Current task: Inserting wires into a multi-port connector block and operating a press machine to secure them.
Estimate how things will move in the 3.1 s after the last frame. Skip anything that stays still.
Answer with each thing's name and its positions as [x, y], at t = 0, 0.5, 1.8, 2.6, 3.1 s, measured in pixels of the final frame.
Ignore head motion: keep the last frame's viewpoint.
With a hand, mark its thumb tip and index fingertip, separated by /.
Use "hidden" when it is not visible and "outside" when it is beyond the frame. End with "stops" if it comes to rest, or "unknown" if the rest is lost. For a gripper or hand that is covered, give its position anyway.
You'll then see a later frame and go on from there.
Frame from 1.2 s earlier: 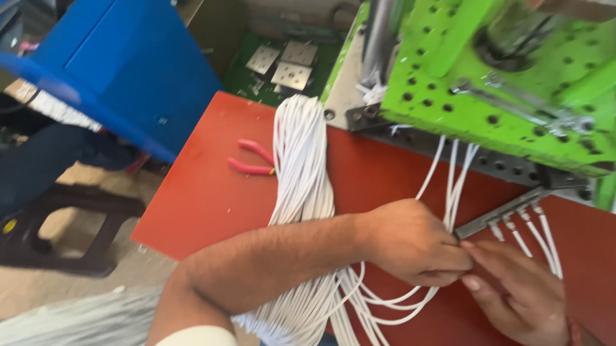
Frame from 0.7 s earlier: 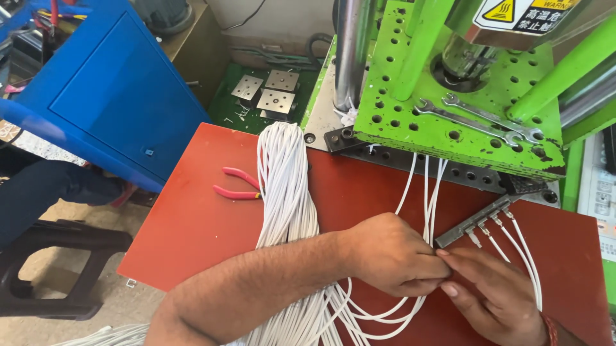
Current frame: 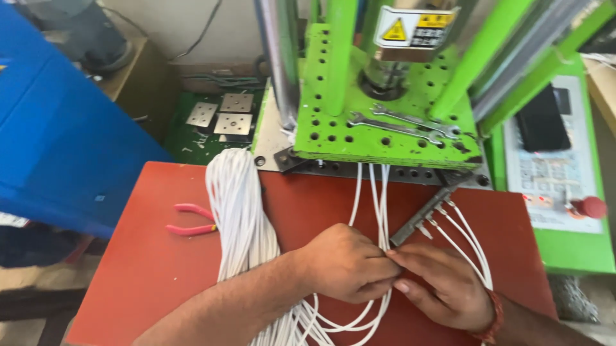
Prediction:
left hand: [390, 281]/[378, 276] [406, 307]/[421, 222] [398, 339]/[442, 275] [389, 292]/[442, 273] [394, 298]/[441, 272]
right hand: [401, 283]/[394, 252] [398, 321]/[417, 245] [407, 328]/[390, 287] [391, 305]/[384, 285] [391, 305]/[385, 287]

